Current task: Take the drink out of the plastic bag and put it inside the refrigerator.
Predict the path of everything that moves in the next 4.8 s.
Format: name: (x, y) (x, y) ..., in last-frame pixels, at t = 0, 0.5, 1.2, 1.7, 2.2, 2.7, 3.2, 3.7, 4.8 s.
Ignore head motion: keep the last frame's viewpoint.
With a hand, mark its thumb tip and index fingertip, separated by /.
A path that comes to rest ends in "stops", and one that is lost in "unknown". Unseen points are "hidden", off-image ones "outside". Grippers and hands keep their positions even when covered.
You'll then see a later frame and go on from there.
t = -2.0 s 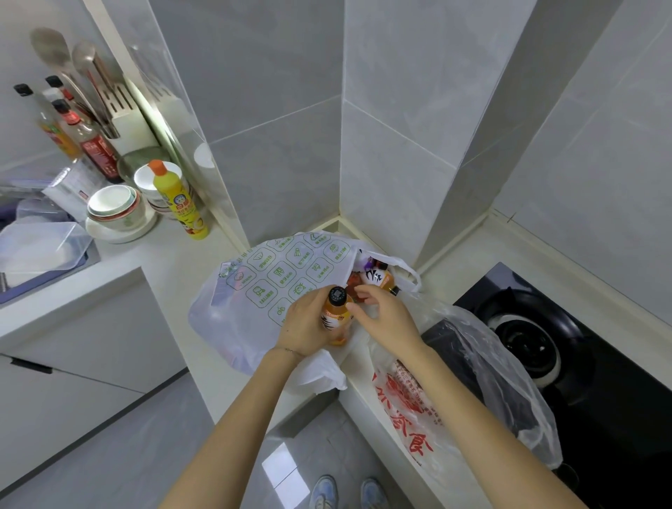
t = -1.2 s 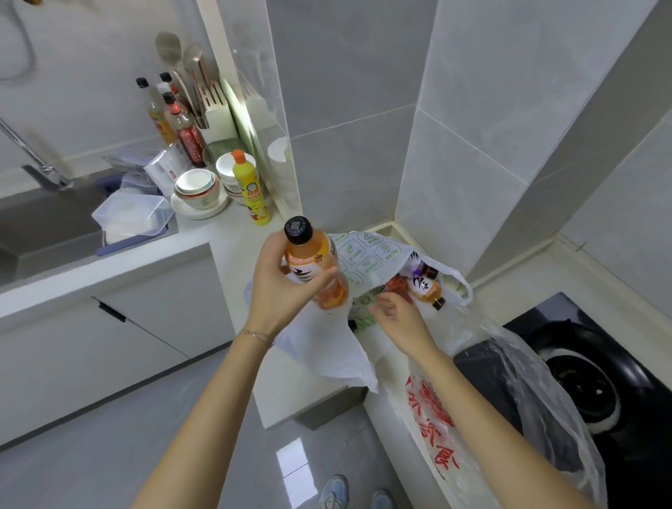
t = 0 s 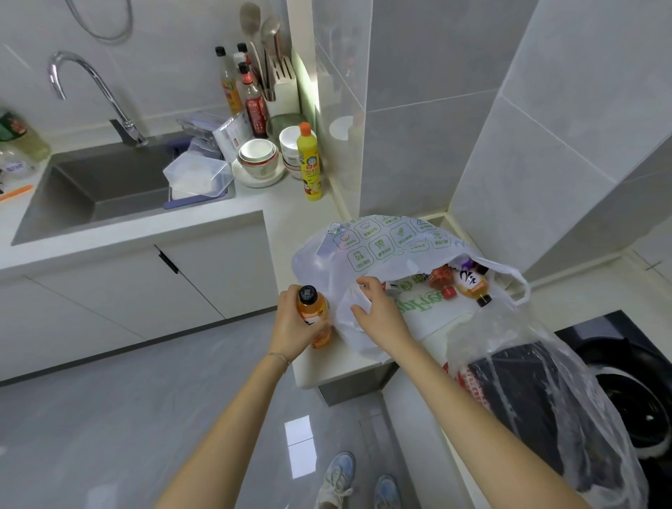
clear bottle with white and blue label: (414, 285) (414, 285) (414, 285) (414, 285) (401, 277) (393, 281) (422, 273) (457, 270) (418, 269)
white plastic bag with green print: (383, 273) (389, 271) (394, 262) (392, 256) (392, 254) (382, 258) (384, 258) (378, 279) (378, 279)
left hand: (331, 321)/(314, 297) (364, 278)/(363, 264) (373, 269)/(368, 270) (379, 282)/(372, 270) (399, 295)/(365, 287) (371, 322)/(361, 277) (384, 319)/(367, 281) (428, 300)/(415, 267) (325, 304)/(304, 274)
right hand: (355, 306)/(359, 282) (387, 291)/(384, 280) (422, 288)/(427, 267) (401, 287)/(406, 270) (389, 305)/(400, 299) (379, 306)/(387, 316) (407, 304)/(412, 311) (425, 286)/(430, 270) (382, 281)/(413, 258)

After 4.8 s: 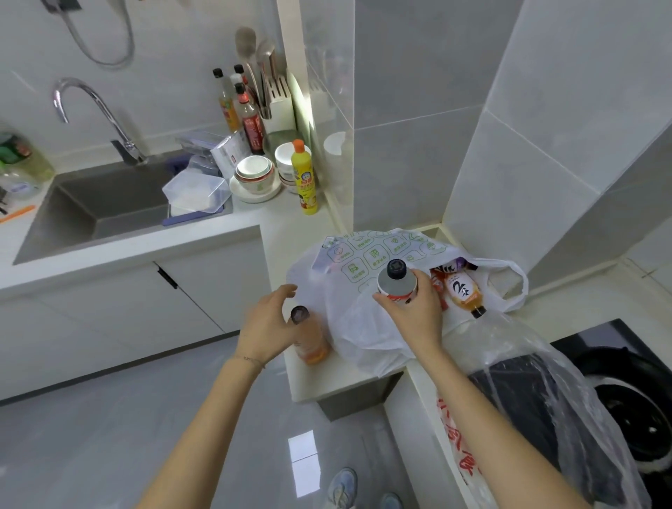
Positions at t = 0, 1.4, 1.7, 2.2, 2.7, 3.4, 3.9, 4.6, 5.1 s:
orange drink bottle with black cap: (309, 336) outside hidden hidden hidden hidden hidden hidden hidden
clear bottle with white and blue label: (398, 285) (190, 501) outside hidden hidden hidden hidden hidden hidden
left hand: (317, 319)/(297, 289) outside unknown
right hand: (374, 295)/(404, 271) (129, 501)/(133, 412) unknown

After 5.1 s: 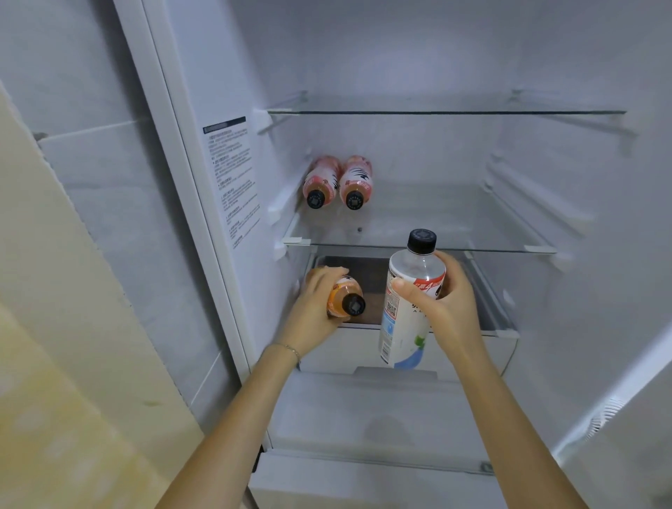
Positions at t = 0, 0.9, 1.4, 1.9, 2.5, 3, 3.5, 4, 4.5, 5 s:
orange drink bottle with black cap: (344, 297) (333, 290) (326, 268) (320, 250) stops
clear bottle with white and blue label: (411, 301) (410, 298) (414, 294) (418, 288) (418, 290) (442, 213) (434, 182) (420, 183) (406, 195) (401, 202)
left hand: (350, 315)/(347, 272) (370, 337)/(343, 277) (340, 299)/(336, 267) (316, 280)/(317, 255) (367, 291)/(351, 259) (381, 289)/(373, 250) (376, 285)/(365, 253) (378, 285)/(369, 254) (384, 288)/(374, 259) (380, 291)/(371, 262)
right hand: (394, 281)/(418, 254) (396, 280)/(420, 255) (398, 275)/(422, 249) (402, 269)/(426, 242) (400, 273)/(428, 245) (445, 196)/(461, 158) (401, 194)/(454, 140) (389, 203)/(423, 163) (388, 221)/(412, 179) (382, 230)/(407, 187)

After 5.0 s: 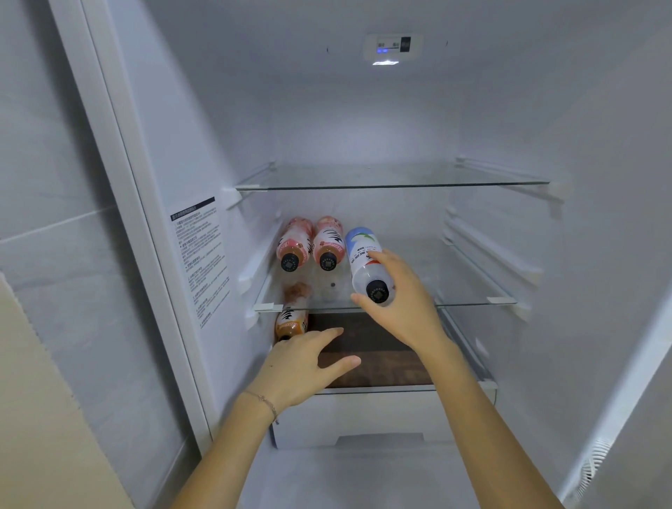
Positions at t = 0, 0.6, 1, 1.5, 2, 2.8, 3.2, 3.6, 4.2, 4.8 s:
clear bottle with white and blue label: (369, 267) (361, 244) (357, 241) (354, 246) (339, 260) hidden hidden hidden hidden hidden
left hand: (356, 355)/(345, 324) (359, 348)/(347, 322) (367, 341)/(352, 312) (356, 360)/(338, 322) (401, 431)/(387, 364) unknown
right hand: (353, 292)/(374, 250) (353, 268)/(365, 238) (347, 264)/(357, 235) (343, 266)/(366, 232) (408, 375)/(437, 320) unknown

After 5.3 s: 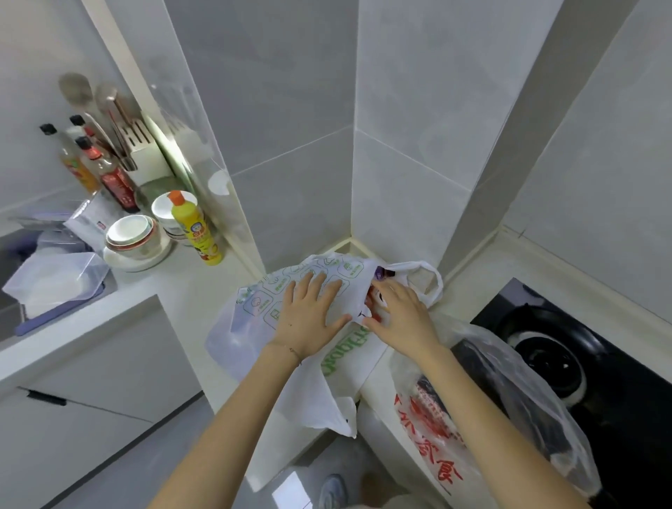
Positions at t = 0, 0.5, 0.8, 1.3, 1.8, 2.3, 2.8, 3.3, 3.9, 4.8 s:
small white and green milk carton: hidden hidden hidden hidden (307, 291) (307, 291) (307, 291) (302, 296) (307, 307) (324, 280)
white plastic bag with green print: (304, 320) (304, 320) (307, 320) (302, 324) (307, 325) (302, 329) (302, 333) (305, 333) (306, 333) (307, 341)
left hand: (350, 313)/(337, 280) (348, 329)/(340, 295) (351, 311)/(331, 295) (337, 322)/(333, 303) (290, 291)/(312, 279) (287, 305)/(280, 288) (274, 343)/(278, 302) (276, 342)/(279, 303) (282, 348)/(282, 310) (332, 308)/(326, 285)
right hand: (362, 317)/(375, 277) (364, 306)/(375, 278) (351, 295)/(361, 298) (346, 289)/(348, 285) (338, 286)/(338, 266) (326, 298)/(323, 283) (309, 319)/(310, 296) (312, 319)/(313, 307) (316, 334)/(326, 317) (313, 290)/(337, 261)

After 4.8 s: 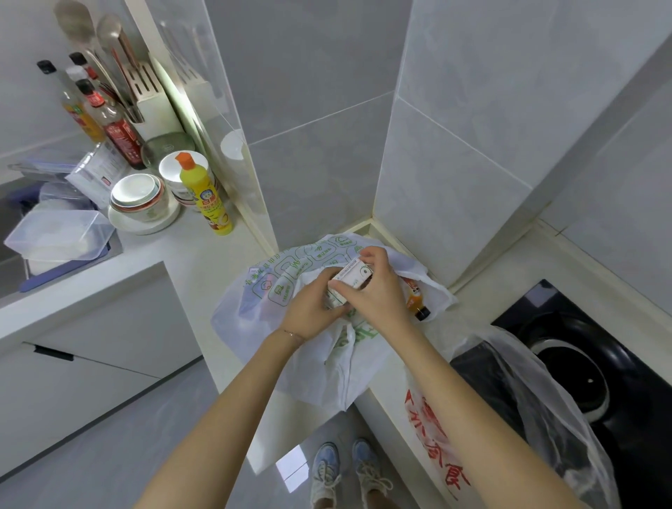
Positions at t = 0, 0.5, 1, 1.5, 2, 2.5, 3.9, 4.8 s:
small white and green milk carton: (350, 280) (342, 287) (337, 279) (347, 257) (343, 266) (312, 272) (297, 482) hidden
purple drink bottle with black cap: (387, 273) (387, 273) (387, 273) (385, 274) (377, 288) (355, 304) (355, 331) hidden
left hand: (350, 301)/(346, 275) (334, 279)/(329, 272) (328, 272)/(324, 266) (338, 249)/(332, 247) (338, 259)/(331, 252) (315, 261)/(305, 253) (276, 388)/(246, 374) unknown
right hand: (332, 282)/(361, 251) (396, 288)/(400, 282) (380, 295)/(400, 267) (382, 290)/(403, 256) (385, 305)/(395, 291) (354, 292)/(367, 286) (340, 371)/(371, 311) unknown

